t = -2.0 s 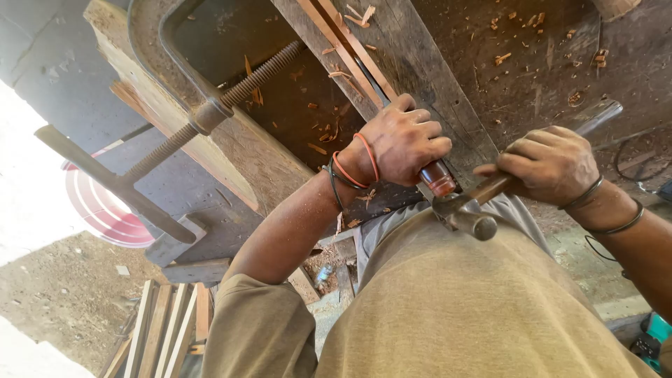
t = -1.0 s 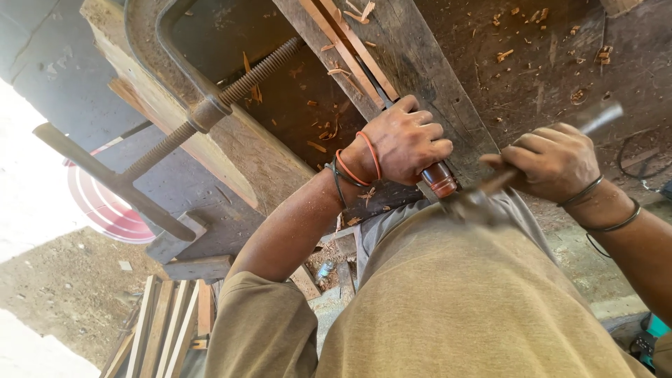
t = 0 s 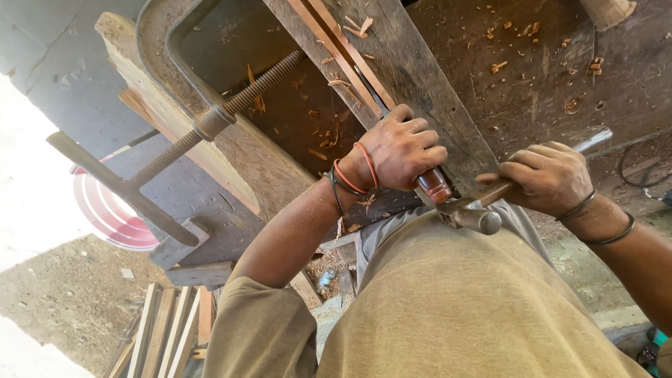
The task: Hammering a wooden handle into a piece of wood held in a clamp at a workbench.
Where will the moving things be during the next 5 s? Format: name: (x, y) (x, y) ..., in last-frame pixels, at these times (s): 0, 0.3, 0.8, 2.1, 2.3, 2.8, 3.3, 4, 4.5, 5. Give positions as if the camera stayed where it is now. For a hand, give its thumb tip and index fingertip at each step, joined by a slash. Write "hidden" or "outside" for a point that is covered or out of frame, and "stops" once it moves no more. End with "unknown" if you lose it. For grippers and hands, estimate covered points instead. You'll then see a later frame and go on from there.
claw hammer: (504, 187) (495, 174) (574, 128) (568, 122) (554, 111) (580, 115) (597, 43) outside outside outside
narrow chisel with dark red handle: (414, 153) (392, 125) (439, 151) outside stops
wide chisel with pale wooden handle: (603, 8) (603, 8) (603, 8) outside outside hidden outside outside outside outside
left hand: (424, 173)/(428, 159) (429, 163)/(409, 134) (456, 169)/(458, 160) outside outside outside outside outside outside outside
right hand: (478, 188)/(505, 176) (470, 176)/(496, 166) (549, 143)/(573, 138) (568, 136)/(588, 112) (559, 131)/(582, 111) (575, 143)/(596, 142) (583, 115)/(621, 73) (447, 8)/outside outside outside

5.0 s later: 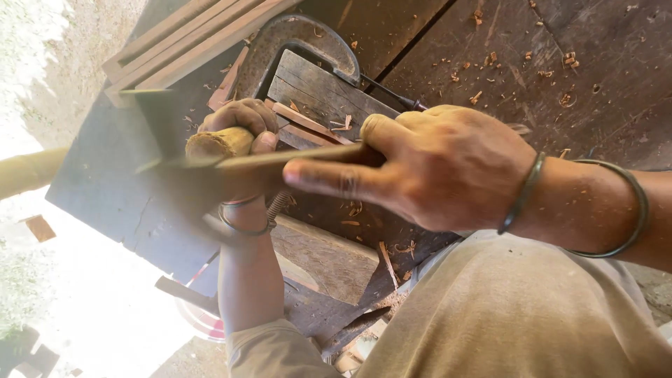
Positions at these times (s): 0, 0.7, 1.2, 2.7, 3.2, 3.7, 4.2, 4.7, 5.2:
claw hammer: (257, 171) (279, 160) (242, 179) (292, 178) (304, 173) (288, 188) (293, 169) (285, 193) (319, 172)
wide chisel with pale wooden handle: (231, 143) (217, 129) (225, 136) (247, 143) (246, 145) (249, 145) (240, 131) (253, 149) (250, 137)
left hand: (279, 136)/(266, 147) (246, 107)/(238, 121) (269, 108)/(260, 125) (287, 122)/(280, 132) (271, 119)/(270, 130) (283, 119)/(275, 131) (267, 112)/(262, 122) (292, 125)/(284, 140) (260, 119)/(263, 129)
right hand: (359, 180)/(292, 174) (386, 195)/(321, 166) (370, 210)/(302, 183) (387, 214)/(332, 183) (392, 203)/(336, 177) (387, 222)/(332, 191) (379, 203)/(327, 165) (394, 231)/(341, 196) (399, 207)/(349, 170)

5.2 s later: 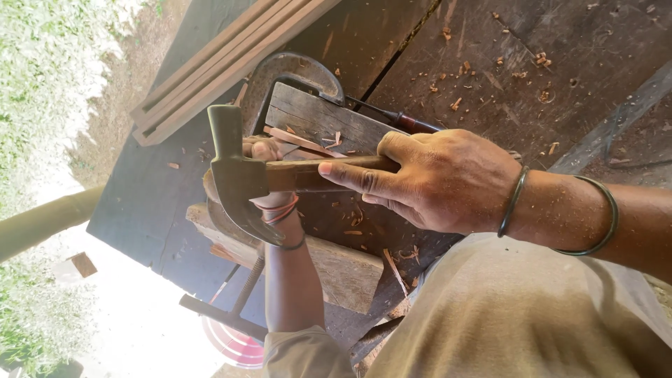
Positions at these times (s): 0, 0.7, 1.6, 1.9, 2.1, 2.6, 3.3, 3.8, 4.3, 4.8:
claw hammer: (299, 175) (287, 189) (283, 190) (288, 184) (283, 191) (293, 195) (282, 187) (286, 181) (288, 189) (299, 190)
wide chisel with pale wooden handle: (252, 155) (261, 169) (262, 164) (264, 162) (265, 166) (268, 174) (248, 163) (251, 159) (265, 167) (271, 170)
left hand: (260, 139)/(263, 148) (288, 146)/(283, 157) (297, 142)/(290, 154) (299, 144)/(291, 155) (298, 147)/(291, 157) (302, 155)/(295, 165) (275, 142)/(269, 154) (273, 136)/(272, 146) (293, 148)/(287, 158) (300, 151)/(294, 161)
right hand: (375, 203)/(323, 171) (360, 207)/(307, 184) (372, 219)/(316, 191) (370, 212)/(314, 181) (370, 215)/(316, 190) (370, 215)/(318, 192) (364, 219)/(313, 184) (361, 208)/(310, 178) (372, 220)/(321, 185) (372, 218)/(322, 187)

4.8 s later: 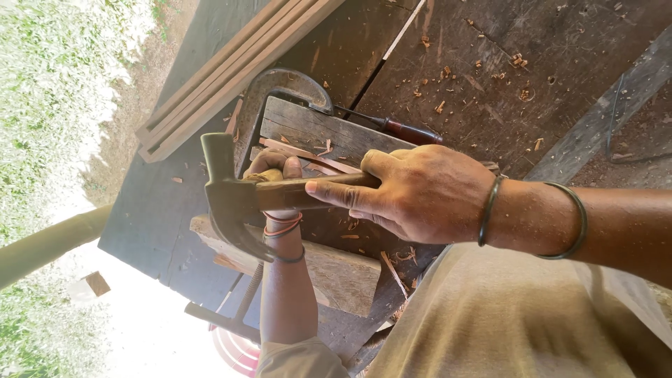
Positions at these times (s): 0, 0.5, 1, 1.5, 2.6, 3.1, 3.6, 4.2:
claw hammer: (288, 193) (287, 208) (291, 196) (277, 202) (313, 188) (306, 199) (312, 205) (311, 197)
wide chisel with pale wooden handle: (268, 176) (271, 183) (265, 176) (269, 177) (265, 164) (281, 178) (286, 183) (280, 179)
left hand: (295, 156)/(289, 166) (305, 164)/(295, 174) (294, 162)/(288, 173) (299, 157)/(293, 170) (280, 156)/(282, 164) (310, 163)/(303, 172) (317, 167)/(311, 179) (305, 165)/(299, 173)
right hand: (361, 217)/(308, 189) (362, 226)/(312, 202) (366, 219)/(315, 190) (364, 225)/(308, 198) (381, 213)/(337, 183) (383, 223)/(334, 194) (382, 225)/(336, 201) (383, 224)/(337, 191)

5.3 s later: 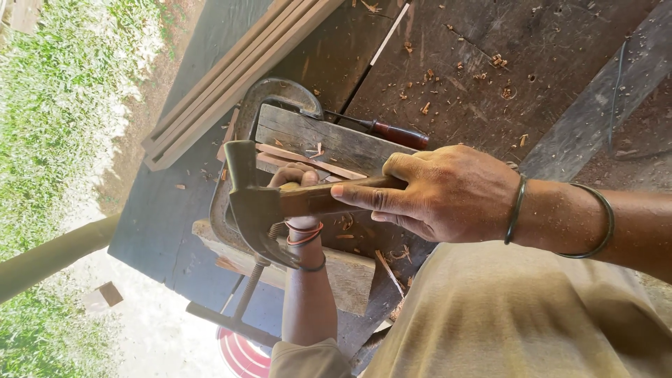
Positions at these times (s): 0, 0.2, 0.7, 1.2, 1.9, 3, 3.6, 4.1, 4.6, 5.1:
claw hammer: (311, 200) (307, 211) (318, 205) (309, 203) (323, 194) (324, 216) (357, 146) (316, 171) (242, 200) (187, 214)
wide chisel with pale wooden handle: (289, 187) (291, 189) (297, 190) (288, 186) (257, 207) (307, 197) (189, 238) (205, 206) (214, 185) (212, 177)
left hand: (311, 171)/(306, 179) (317, 169)/(313, 180) (320, 173)/(315, 183) (311, 169)/(307, 178) (305, 172)/(304, 186) (335, 179)/(329, 188) (175, 242)/(161, 230) (221, 179)/(204, 191) (235, 161)/(225, 167) (235, 158)/(229, 172)
right hand: (384, 222)/(337, 197) (387, 234)/(334, 204) (388, 218)/(335, 197) (387, 225)/(335, 197) (390, 220)/(346, 189) (398, 231)/(342, 203) (406, 200)/(381, 126) (364, 215)/(327, 155) (298, 235)/(239, 183) (245, 227)/(186, 201)

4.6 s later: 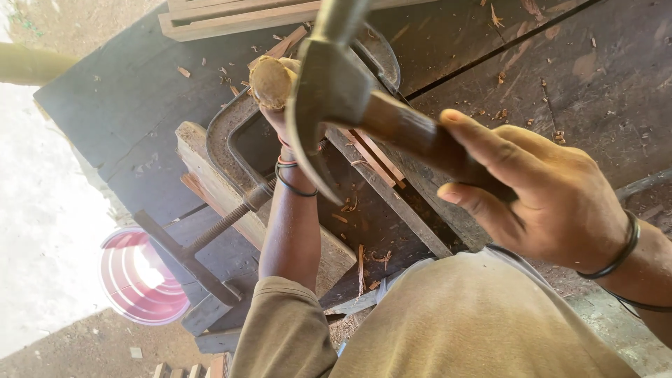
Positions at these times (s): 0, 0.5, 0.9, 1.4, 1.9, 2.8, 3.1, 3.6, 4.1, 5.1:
claw hammer: (410, 131) (313, 107) (333, 108) (344, 104) (320, 108) (339, 128) (349, 127) (355, 129) (365, 134) (366, 138)
wide chisel with pale wooden handle: (275, 84) (283, 75) (282, 90) (281, 107) (289, 98) (304, 80) hidden hidden hidden hidden
left hand: (317, 72)/(300, 71) (326, 70)/(308, 80) (334, 71)/(318, 80) (316, 78)/(305, 63) (328, 67)/(312, 72) (338, 77)/(324, 87) (343, 79)/(329, 92) (350, 101)/(325, 93) (351, 92)/(342, 92) (353, 110)/(339, 92)
right hand: (443, 203)/(453, 113) (365, 161)/(344, 92) (386, 159)/(361, 94) (394, 166)/(373, 89) (377, 165)/(359, 96) (391, 188)/(373, 118) (402, 177)/(380, 119) (407, 173)/(383, 120) (410, 190)/(399, 126) (413, 199)/(400, 137)

